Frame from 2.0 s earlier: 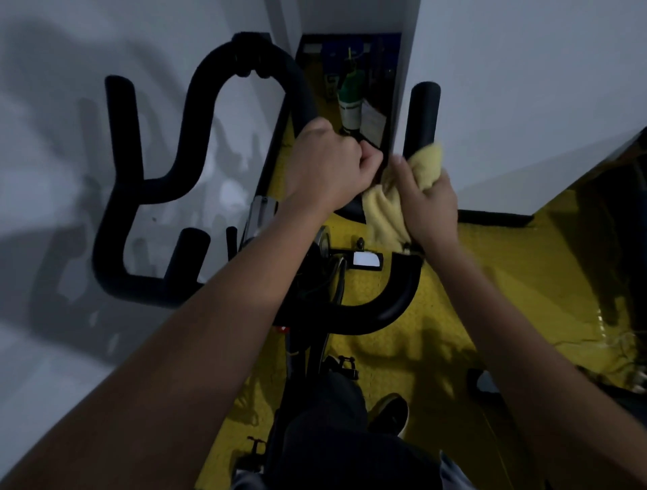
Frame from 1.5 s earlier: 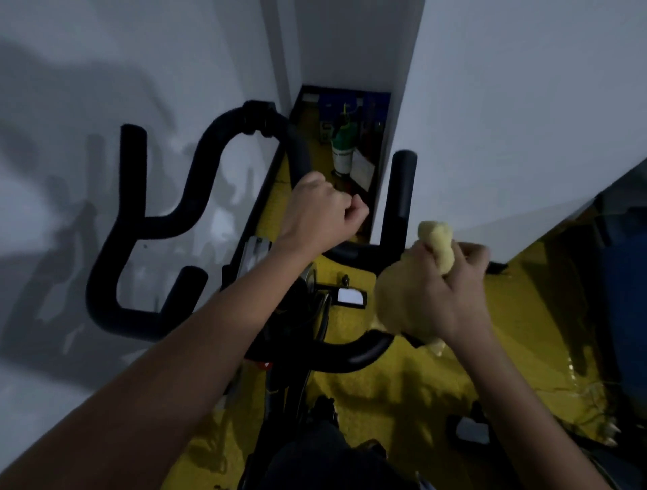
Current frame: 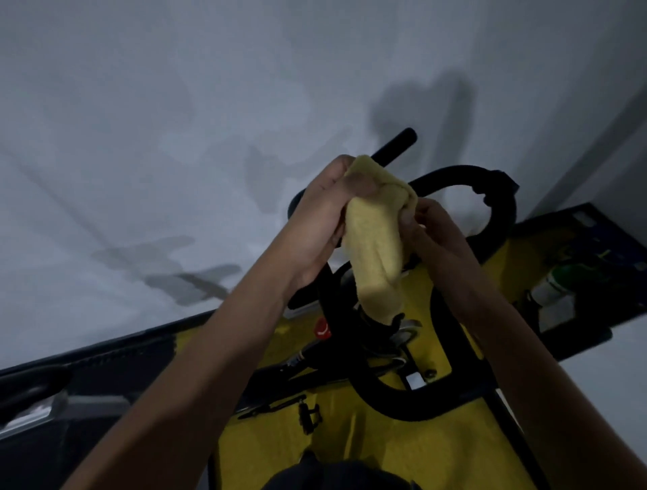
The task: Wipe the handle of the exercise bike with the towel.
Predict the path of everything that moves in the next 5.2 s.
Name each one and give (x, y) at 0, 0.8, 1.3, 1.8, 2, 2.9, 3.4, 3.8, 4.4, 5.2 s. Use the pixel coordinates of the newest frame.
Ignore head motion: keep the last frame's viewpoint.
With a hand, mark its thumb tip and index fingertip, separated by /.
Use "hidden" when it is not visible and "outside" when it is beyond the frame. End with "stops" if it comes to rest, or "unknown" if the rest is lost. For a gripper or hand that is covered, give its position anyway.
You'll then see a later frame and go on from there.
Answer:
yellow towel: (376, 232) (357, 263) (334, 236) (346, 224) (345, 214) (337, 305) (337, 274) (356, 290) (346, 287) (347, 290)
left hand: (375, 186)/(374, 183) (336, 219)/(343, 212) (320, 187)/(334, 193) (311, 198)/(317, 184) (310, 201)/(312, 182) (324, 272)/(307, 274) (295, 258)/(297, 262) (313, 217)/(291, 213) (310, 229)/(284, 215) (312, 229)/(286, 218)
right hand: (402, 211)/(390, 210) (374, 197)/(365, 209) (379, 200)/(342, 260) (382, 185)/(367, 176) (381, 192)/(376, 183) (325, 300)/(362, 251) (347, 259)/(351, 247) (308, 269)/(335, 268) (314, 287)/(324, 261) (306, 284)/(319, 250)

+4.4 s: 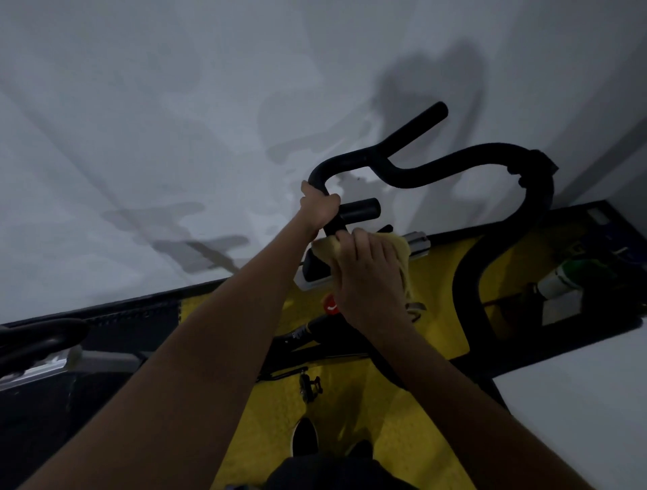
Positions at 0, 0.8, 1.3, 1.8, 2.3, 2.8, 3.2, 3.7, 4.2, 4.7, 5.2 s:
yellow towel: (369, 263) (370, 266) (361, 275) (365, 317) (381, 350) (387, 353) (367, 348) (411, 371) (386, 351) (377, 316) (373, 267)
left hand: (333, 201)/(305, 186) (334, 202)/(307, 189) (333, 194)/(315, 192) (360, 243)/(318, 206) (354, 242)/(320, 226) (353, 243)/(322, 227) (355, 243)/(322, 226) (354, 243)/(319, 226) (359, 244)/(324, 236) (330, 240)/(322, 218) (340, 209)/(306, 186)
right hand: (336, 260)/(349, 235) (329, 257)/(344, 223) (343, 286)/(366, 245) (343, 318)/(384, 275) (361, 368)/(391, 323) (356, 365)/(384, 333) (342, 329)/(357, 314) (380, 393)/(392, 346) (356, 361)/(380, 313) (352, 310)/(392, 268) (340, 260)/(352, 230)

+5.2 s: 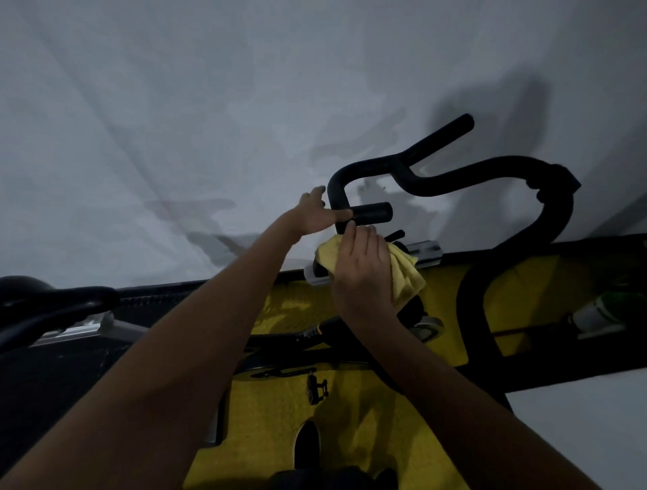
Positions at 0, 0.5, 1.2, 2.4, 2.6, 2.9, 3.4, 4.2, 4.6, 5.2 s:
yellow towel: (379, 268) (378, 272) (363, 222) (360, 243) (361, 246) (351, 234) (352, 235) (354, 237) (393, 241) (383, 192)
left hand: (353, 210)/(325, 188) (346, 200)/(341, 195) (333, 187)/(342, 189) (349, 190)/(333, 182) (348, 194)/(338, 200) (346, 194)/(340, 196) (348, 196)/(326, 174) (349, 196)/(328, 178) (346, 191)/(334, 198) (344, 195)/(341, 220)
right hand: (348, 258)/(362, 231) (348, 278)/(352, 237) (349, 202)/(368, 212) (328, 266)/(332, 240) (325, 279)/(331, 249) (314, 258)/(322, 262) (312, 259)/(322, 257) (318, 262)/(318, 233) (377, 222)/(368, 221) (356, 150)/(362, 164)

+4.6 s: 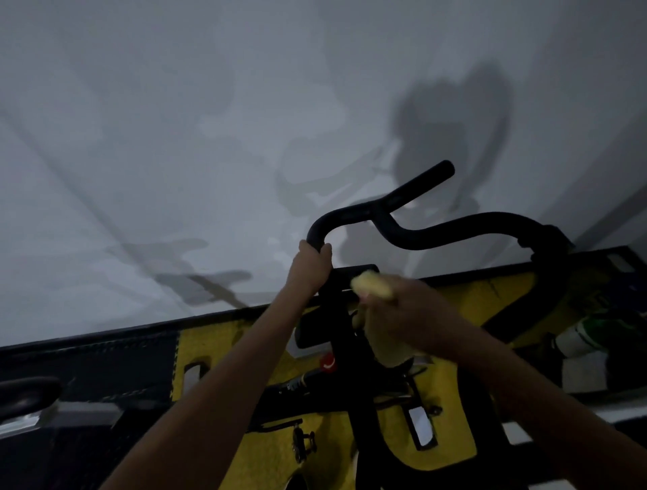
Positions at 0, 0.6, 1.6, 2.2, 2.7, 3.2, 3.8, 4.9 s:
yellow towel: (382, 318) (367, 251) (313, 258) (315, 264) (318, 256) (317, 245) (318, 248) (323, 243)
left hand: (326, 245)/(313, 249) (324, 252)/(322, 276) (340, 259)/(329, 296) (357, 268)/(329, 302) (343, 299)/(331, 308) stops
right hand: (363, 296)/(352, 292) (336, 208)/(342, 219) (293, 247)/(302, 251) (300, 264)/(304, 268) (293, 254)/(302, 253) (292, 236)/(302, 234) (292, 238)/(301, 243) (297, 232)/(302, 237)

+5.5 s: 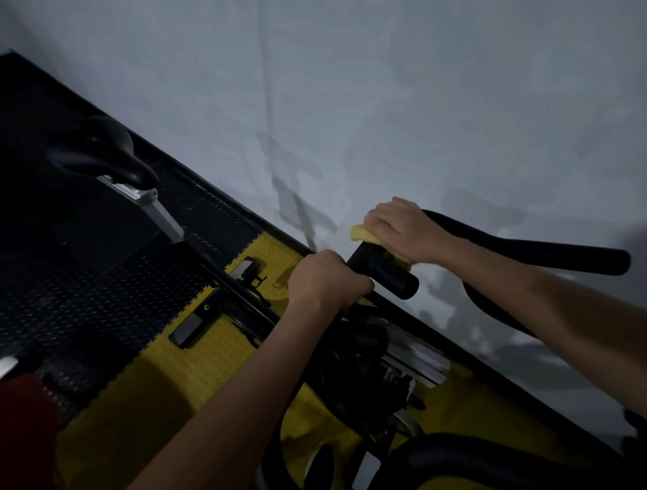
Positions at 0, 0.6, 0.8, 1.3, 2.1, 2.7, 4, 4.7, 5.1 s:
yellow towel: (376, 242) (389, 245) (375, 247) (379, 246) (391, 240) (383, 241) (438, 238) (457, 242) (412, 226)
left hand: (362, 286)/(348, 288) (366, 287)/(350, 289) (366, 286)/(351, 289) (368, 286)/(349, 289) (366, 287)/(348, 285) (368, 287)/(350, 289) (386, 252)/(375, 248) stops
right hand: (371, 218)/(381, 238) (369, 220)/(381, 237) (368, 224)/(372, 241) (358, 225)/(368, 239) (378, 213)/(385, 234) (384, 223)/(375, 225) (427, 232)/(439, 218) (440, 249)/(462, 246) (397, 191)/(405, 214)

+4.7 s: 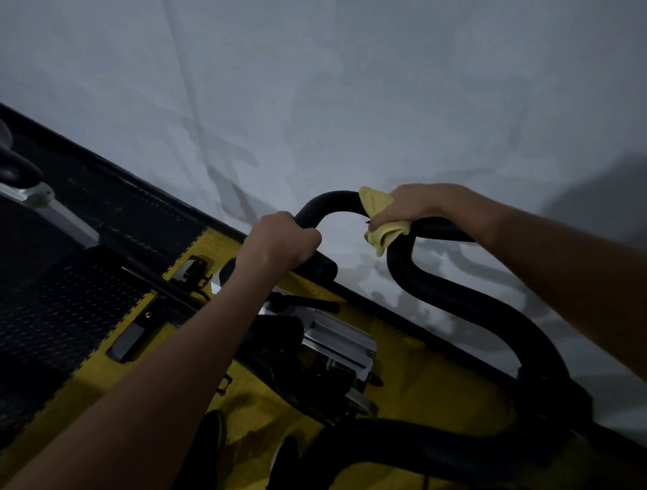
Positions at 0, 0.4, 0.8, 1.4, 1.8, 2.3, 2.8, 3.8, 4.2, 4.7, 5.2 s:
yellow towel: (382, 220) (339, 207) (382, 212) (425, 134) (365, 202) (361, 213) (415, 227) (465, 240) (404, 222) (399, 224) (386, 218)
right hand: (366, 228)/(389, 224) (319, 172)/(332, 196) (380, 187)/(391, 204) (440, 112)/(437, 116) (384, 217)/(383, 220) (342, 161)/(358, 193) (398, 195)/(416, 214) (428, 213)/(458, 227) (380, 180)/(391, 207) (372, 204)/(392, 222) (375, 194)/(379, 189)

